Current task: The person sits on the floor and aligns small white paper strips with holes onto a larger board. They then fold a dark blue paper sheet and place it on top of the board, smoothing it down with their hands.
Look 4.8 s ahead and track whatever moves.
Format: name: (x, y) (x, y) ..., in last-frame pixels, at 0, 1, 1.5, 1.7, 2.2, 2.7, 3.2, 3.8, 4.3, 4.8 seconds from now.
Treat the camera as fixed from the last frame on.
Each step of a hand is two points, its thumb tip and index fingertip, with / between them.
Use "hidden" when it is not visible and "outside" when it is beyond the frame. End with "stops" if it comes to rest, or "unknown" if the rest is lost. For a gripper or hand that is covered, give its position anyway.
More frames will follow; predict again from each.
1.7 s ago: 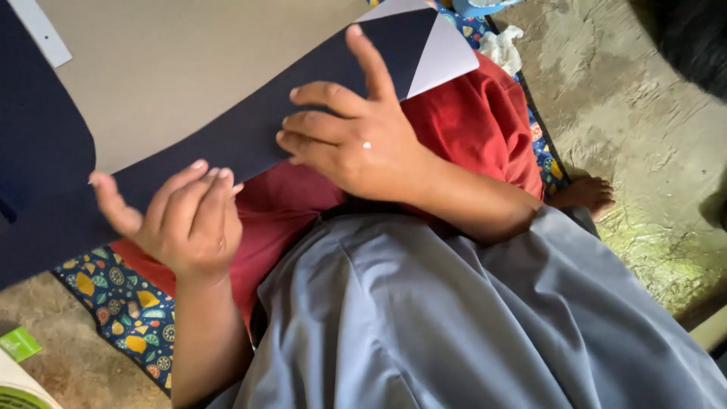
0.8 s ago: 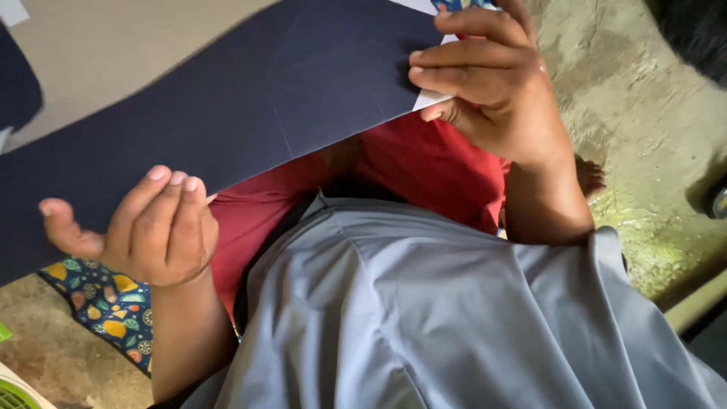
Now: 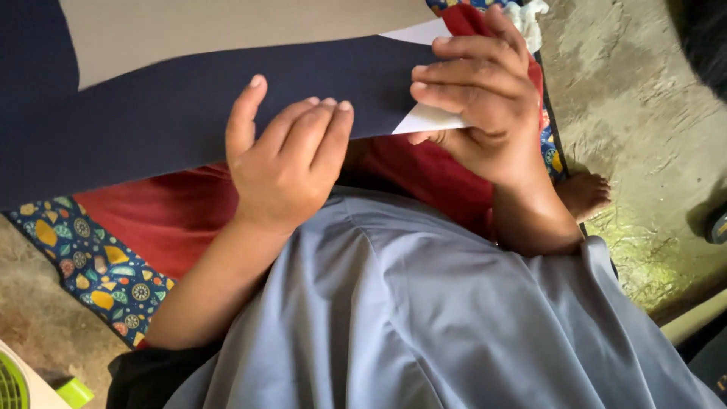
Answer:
dark blue POLO paper sheet with beige inner side: (239, 74) (248, 72) (222, 59) (214, 58) (199, 64) (195, 63) (194, 66) (187, 64) (155, 56) (153, 13)
left hand: (333, 102)/(343, 113) (352, 130)/(356, 124) (341, 117)/(350, 105) (337, 116)/(346, 107) (348, 120)/(349, 115) (354, 119)/(352, 112) (343, 123)/(353, 133) (309, 118)/(322, 129) (347, 146)/(321, 95) (237, 89)/(259, 74)
right hand: (409, 126)/(412, 98) (399, 128)/(402, 123) (408, 117)/(412, 85) (408, 106)/(405, 92) (399, 108)/(396, 101) (382, 108)/(395, 101) (365, 112)/(371, 116) (443, 102)/(448, 58) (376, 128)/(382, 114) (406, 63)/(407, 63)

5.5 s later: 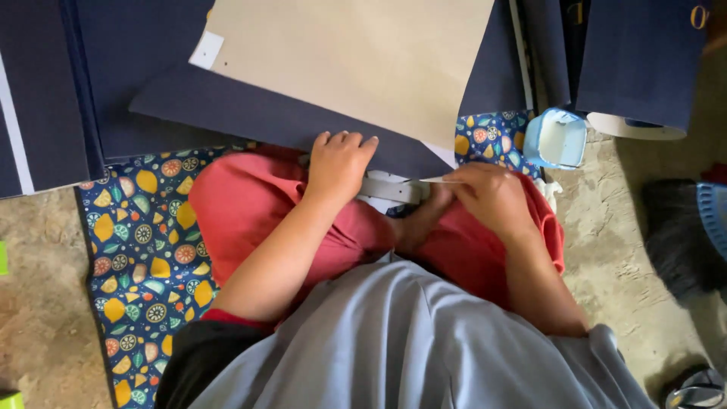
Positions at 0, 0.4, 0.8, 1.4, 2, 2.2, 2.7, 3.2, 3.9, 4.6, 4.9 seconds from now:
dark blue POLO paper sheet with beige inner side: (335, 80) (336, 73) (371, 47) (388, 38) (354, 52) (284, 46) (260, 26) (247, 30) outside (437, 30) (433, 37)
left hand: (362, 153)/(373, 146) (369, 157)/(376, 155) (359, 130)/(365, 124) (382, 135)/(390, 114) (361, 101)/(362, 79) (330, 67)/(320, 36) (260, 57)/(247, 36) (255, 44)/(248, 24) (323, 64)/(332, 55) (362, 95)/(345, 66) (369, 107)/(327, 74)
right hand: (455, 185)/(448, 179) (461, 157)/(454, 155) (531, 90)/(538, 84) (444, 123)/(469, 99) outside (420, 36)/(400, 2) (215, 173)/(193, 144) (212, 157)/(196, 137) (376, 21)/(363, 25) (481, 106)/(481, 108) (479, 106)/(491, 104)

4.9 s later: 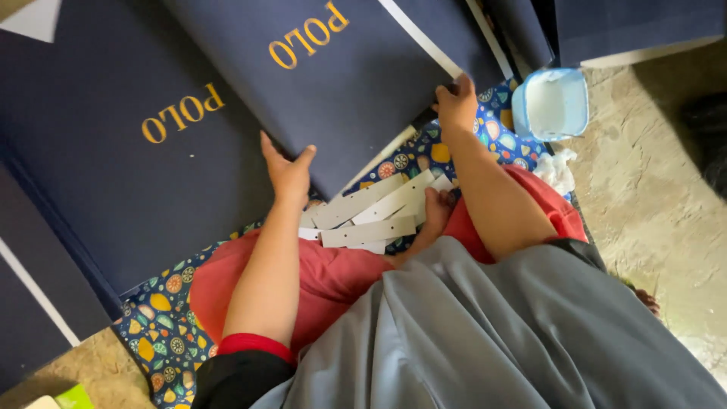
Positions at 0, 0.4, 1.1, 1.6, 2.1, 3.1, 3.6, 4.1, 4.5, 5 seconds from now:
dark blue POLO paper sheet with beige inner side: (341, 68) (343, 145) (256, 229) (253, 201) (293, 140) (313, 128) (299, 129) (320, 126) stops
left hand: (319, 146)/(265, 130) (352, 175)/(296, 169) (287, 191)/(269, 190) (306, 186)/(278, 166) (312, 192)/(328, 160) (217, 191)/(184, 171) (216, 184)/(189, 172) (217, 186)/(203, 182) (214, 194)/(204, 186) (212, 173)/(183, 164)
right hand: (441, 87)/(454, 79) (358, 240)/(357, 183) (429, 165)/(404, 151) (417, 147)/(411, 127) (447, 94)/(459, 75) (483, 89)/(480, 96) (473, 90)/(471, 100) (480, 95)/(478, 88) (475, 97)/(479, 89) (468, 89)/(481, 74)

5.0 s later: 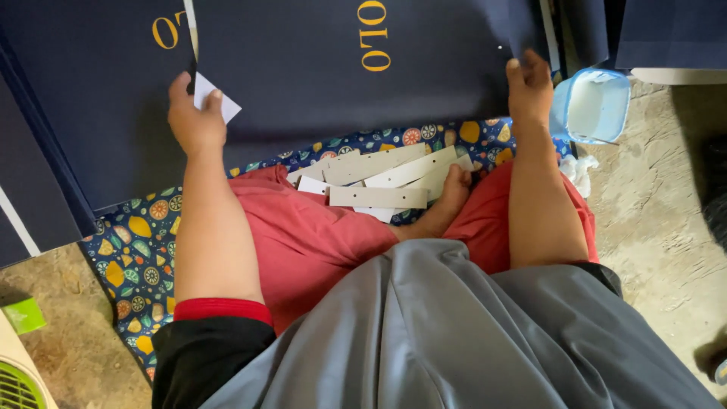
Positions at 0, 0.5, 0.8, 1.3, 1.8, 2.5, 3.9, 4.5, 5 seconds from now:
dark blue POLO paper sheet with beige inner side: (358, 62) (355, 89) (360, 88) (361, 86) (362, 87) (359, 84) (352, 70) (358, 69) (358, 79)
left hand: (213, 94)/(181, 75) (357, 145)/(361, 91) (350, 122)/(345, 78) (351, 117)/(343, 75) (342, 116)/(346, 71) (340, 103)/(345, 74) (343, 99)/(335, 59) (344, 111)/(331, 71) (349, 112)/(342, 77)
right hand: (512, 63)/(528, 50) (386, 133)/(393, 82) (385, 115)/(394, 74) (391, 105)/(386, 81) (397, 97)/(404, 69) (396, 96)/(404, 64) (396, 101)/(399, 67) (395, 96)/(401, 78) (391, 110)/(401, 73)

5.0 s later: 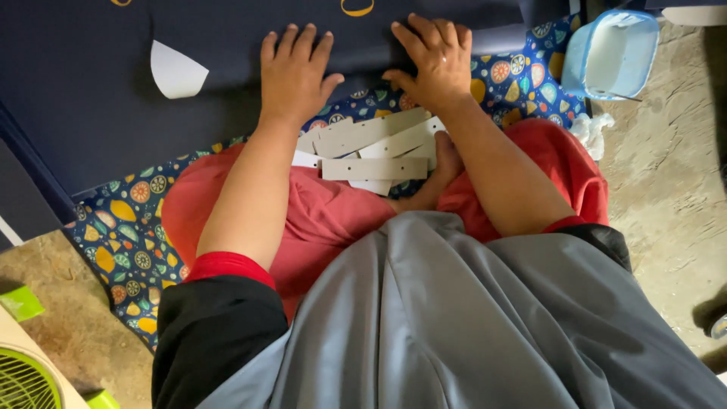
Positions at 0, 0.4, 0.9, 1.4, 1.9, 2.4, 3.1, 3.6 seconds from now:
dark blue POLO paper sheet with beige inner side: (346, 36) (344, 45) (341, 43) (344, 51) (338, 161) (387, 260) (401, 291) (402, 290)
left hand: (339, 76)/(328, 35) (333, 86)/(335, 51) (322, 91)/(347, 63) (346, 92)/(341, 67) (353, 186)/(328, 187) (394, 263)/(384, 261) (400, 288)/(389, 286) (416, 290)/(415, 278)
right hand: (385, 72)/(395, 28) (384, 79)/(394, 43) (398, 86)/(394, 60) (400, 87)/(395, 60) (417, 196)/(409, 156) (455, 288)/(447, 262) (511, 302)/(519, 251) (499, 293)/(509, 271)

